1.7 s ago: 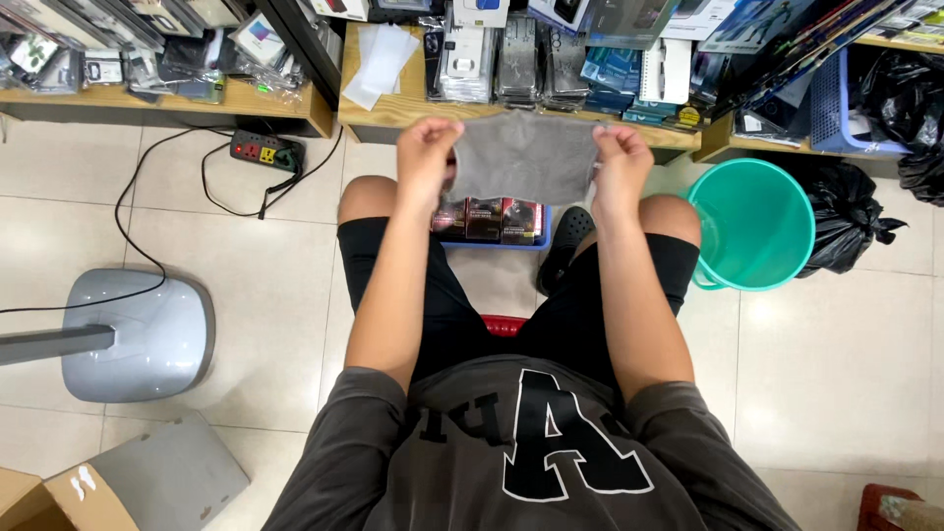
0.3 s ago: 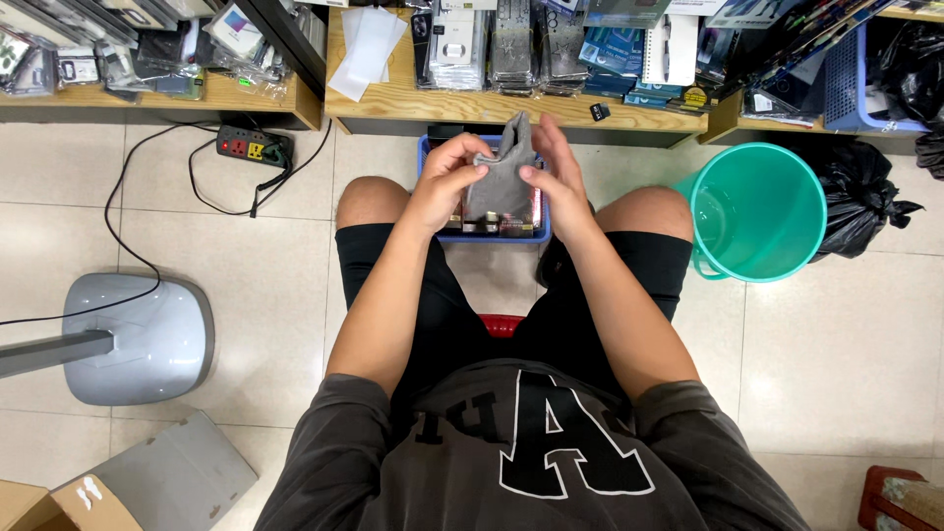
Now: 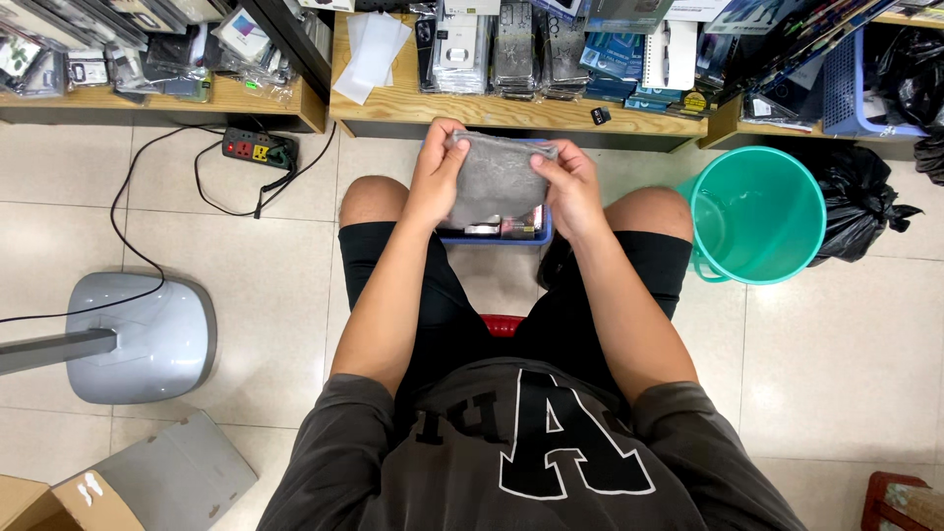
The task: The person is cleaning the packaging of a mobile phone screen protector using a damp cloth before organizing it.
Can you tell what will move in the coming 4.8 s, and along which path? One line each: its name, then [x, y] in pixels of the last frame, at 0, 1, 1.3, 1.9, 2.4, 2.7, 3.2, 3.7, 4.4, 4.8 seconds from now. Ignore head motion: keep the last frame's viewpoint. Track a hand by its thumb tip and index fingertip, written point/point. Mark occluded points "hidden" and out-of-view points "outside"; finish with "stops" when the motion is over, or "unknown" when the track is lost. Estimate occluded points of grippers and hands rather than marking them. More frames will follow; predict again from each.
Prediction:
gray cleaning cloth: [497, 180] [574, 145] [530, 147] [474, 176] [528, 182] [628, 117] [610, 126] [639, 126] [587, 165] [583, 184]
red screen protector box: [482, 201] [482, 201] [482, 201] [482, 201] [482, 201] [482, 201] [482, 177] [523, 127] [477, 226] [479, 221]
left hand: [463, 142]/[469, 137] [482, 145]/[477, 122] [525, 170]/[512, 115] [527, 201]/[523, 183] [516, 142]/[524, 150] [483, 151]/[479, 154] [505, 190]/[465, 171] [535, 157]/[501, 124] [430, 238]/[495, 196] [448, 245]/[487, 201]
right hand: [534, 158]/[536, 147] [586, 129]/[580, 124] [531, 161]/[518, 144] [499, 171]/[498, 189] [551, 140]/[541, 164] [680, 100]/[664, 92] [662, 97]/[638, 108] [689, 95]/[678, 104] [613, 128]/[608, 134] [586, 176]/[588, 171]

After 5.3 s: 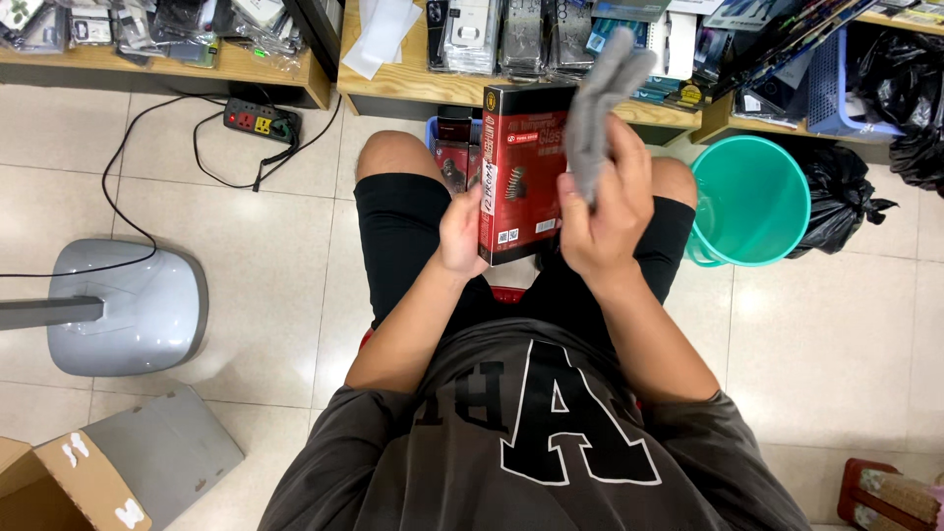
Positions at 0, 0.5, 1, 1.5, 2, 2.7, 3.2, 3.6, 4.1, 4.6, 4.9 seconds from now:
gray cleaning cloth: [599, 111] [498, 183] [538, 250] [513, 152] [563, 262] [505, 215] [573, 215] [520, 203] [516, 280] [486, 180] [491, 244]
red screen protector box: [527, 173] [493, 152] [457, 145] [473, 175] [452, 161] [448, 185] [472, 181] [448, 171] [468, 186] [455, 171] [424, 168]
left hand: [485, 192]/[517, 162] [446, 175]/[494, 164] [419, 149]/[459, 132] [469, 200]/[496, 173] [430, 171]/[421, 131] [426, 203]/[434, 165] [451, 194]/[449, 147] [433, 200]/[421, 153] [462, 205]/[424, 135] [448, 192]/[418, 141] [413, 163]/[354, 123]
right hand: [566, 174]/[571, 141] [470, 257]/[458, 216] [566, 247]/[551, 250] [466, 241]/[459, 184] [604, 262]/[567, 239] [500, 282]/[500, 239] [600, 218]/[585, 193] [523, 230]/[525, 192] [537, 241]/[525, 228] [482, 245]/[474, 206] [503, 286]/[494, 253]

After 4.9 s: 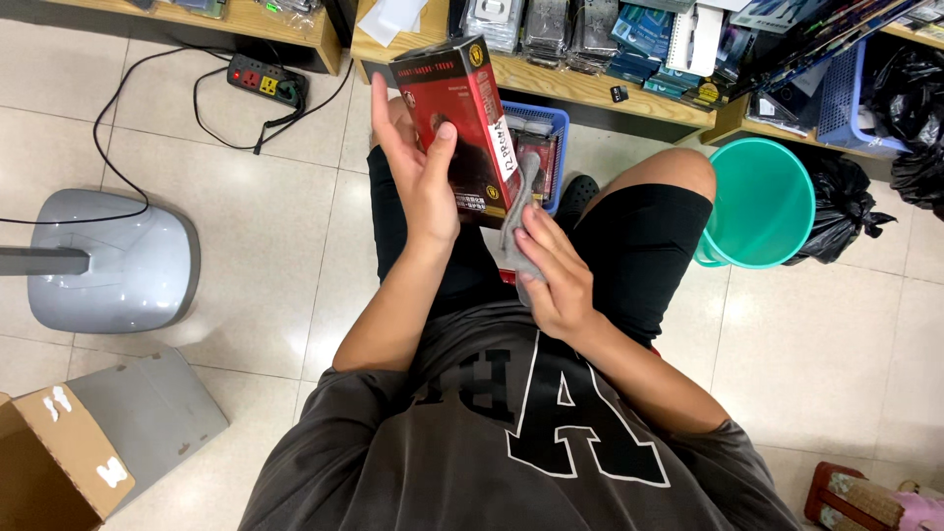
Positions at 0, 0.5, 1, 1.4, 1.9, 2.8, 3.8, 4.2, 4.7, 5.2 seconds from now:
gray cleaning cloth: [518, 221] [561, 152] [547, 239] [581, 172] [608, 179] [541, 156] [554, 117] [496, 209] [529, 274] [539, 212]
red screen protector box: [457, 136] [501, 164] [473, 139] [519, 158] [540, 178] [525, 249] [502, 219] [481, 158] [454, 151] [478, 141]
left hand: [448, 128]/[386, 82] [506, 159]/[462, 121] [487, 146]/[455, 118] [535, 185]/[539, 163] [546, 198]/[541, 175] [487, 173]/[532, 149] [450, 132]/[503, 89] [420, 123]/[480, 77] [383, 111]/[441, 87] [406, 129]/[441, 110]
right hand: [526, 265]/[521, 230] [559, 182]/[556, 124] [584, 223]/[573, 204] [543, 266]/[536, 207] [571, 251]/[568, 185] [505, 207]/[491, 148] [541, 198]/[521, 143] [472, 286]/[451, 248] [568, 307]/[543, 283] [487, 266]/[490, 219]

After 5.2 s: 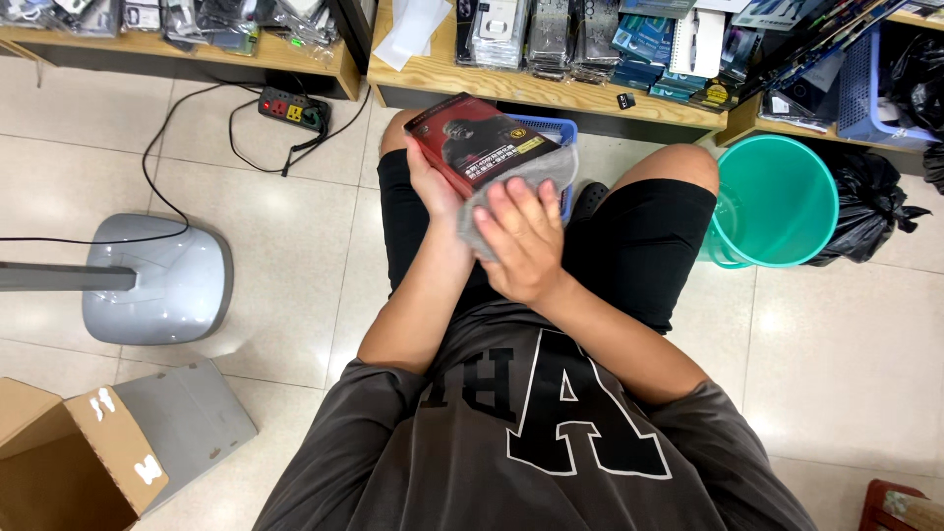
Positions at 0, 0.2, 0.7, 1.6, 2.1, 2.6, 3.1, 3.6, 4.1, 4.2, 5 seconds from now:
gray cleaning cloth: [516, 192] [559, 175] [556, 182] [749, 194] [707, 200] [709, 206] [712, 213] stops
red screen protector box: [476, 145] [471, 156] [475, 151] [485, 155] [507, 158] [540, 193] [544, 211] [539, 212] [538, 225] [542, 230] [528, 234]
stack of white-sleeved screen protectors: hidden hidden hidden hidden hidden hidden hidden hidden hidden [560, 235] [521, 238]
left hand: [408, 135]/[441, 117] [393, 127]/[445, 112] [402, 136]/[441, 110] [428, 126]/[462, 94] [452, 129]/[487, 95] [504, 204]/[557, 163] [532, 230]/[533, 164] [558, 226]/[530, 172] [545, 242]/[546, 187] [546, 247]/[543, 188] [526, 263]/[518, 210]
right hand: [479, 253]/[480, 208] [555, 208]/[563, 155] [554, 208]/[563, 160] [735, 194]/[747, 179] [689, 213]/[696, 204] [702, 147]/[705, 123] [558, 221]/[580, 192] [563, 217]/[570, 189] [565, 230]/[575, 220] [575, 229]/[581, 231] [576, 231]/[573, 202]

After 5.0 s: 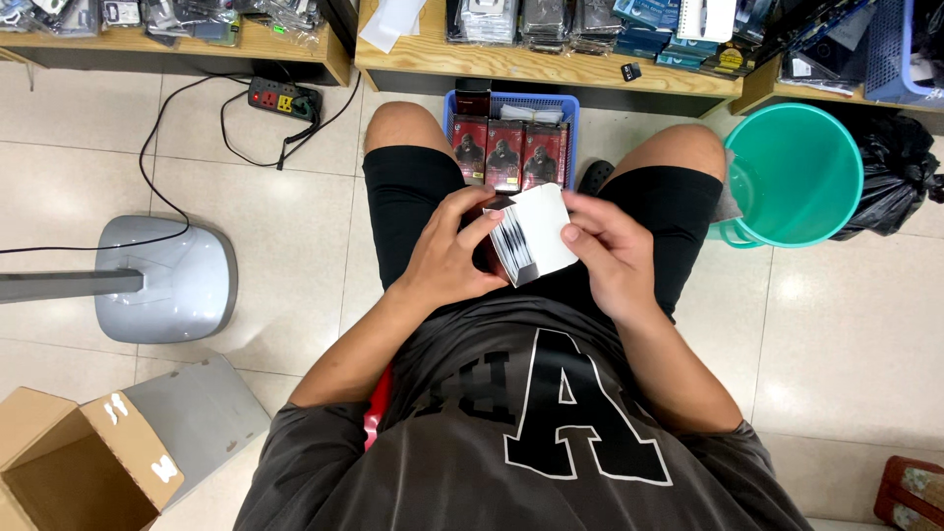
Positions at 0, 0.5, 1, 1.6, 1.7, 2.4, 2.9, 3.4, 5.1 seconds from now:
red screen protector box: [519, 236] [495, 220] [501, 219] [470, 168] [469, 162] [447, 151] [448, 62] [489, 130] [520, 132]
stack of white-sleeved screen protectors: [512, 240] [505, 213] [515, 213] [520, 215] [521, 215] [538, 190] [641, 127] [624, 98] [614, 70]
left hand: [519, 264]/[506, 213] [504, 241]/[470, 176] [482, 235]/[495, 176] [510, 178]/[528, 157] [503, 173]/[526, 153] [427, 183]/[490, 115] [469, 127]/[388, 7] [507, 149]/[460, 125] unknown
right hand: [570, 231]/[565, 199] [542, 245]/[546, 251] [527, 262]/[533, 250] [560, 165]/[511, 166] [543, 178]/[513, 173] [548, 193]/[553, 162] [661, 156]/[656, 121] [650, 110]/[664, 101] [642, 76]/[659, 76]

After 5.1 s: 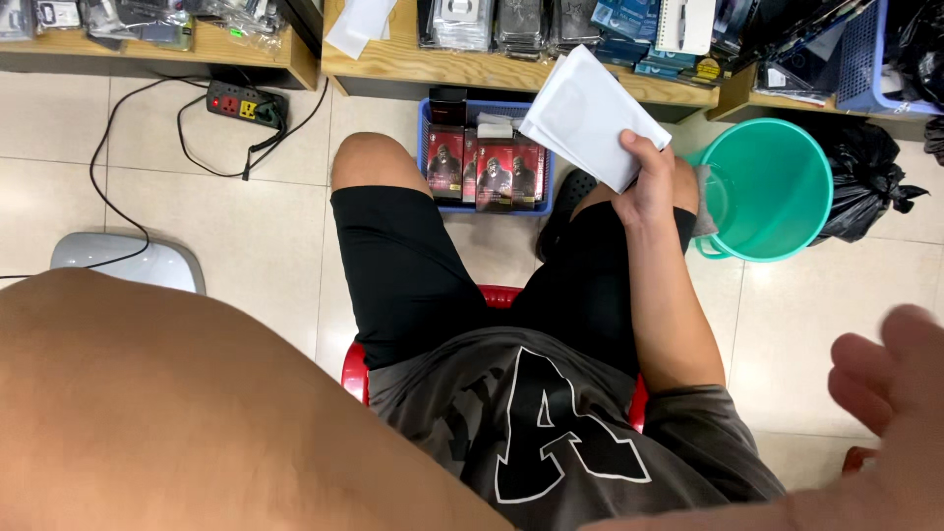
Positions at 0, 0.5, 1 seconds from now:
right hand: [623, 128]/[640, 124] [624, 123]/[639, 118] [617, 133]/[622, 116]

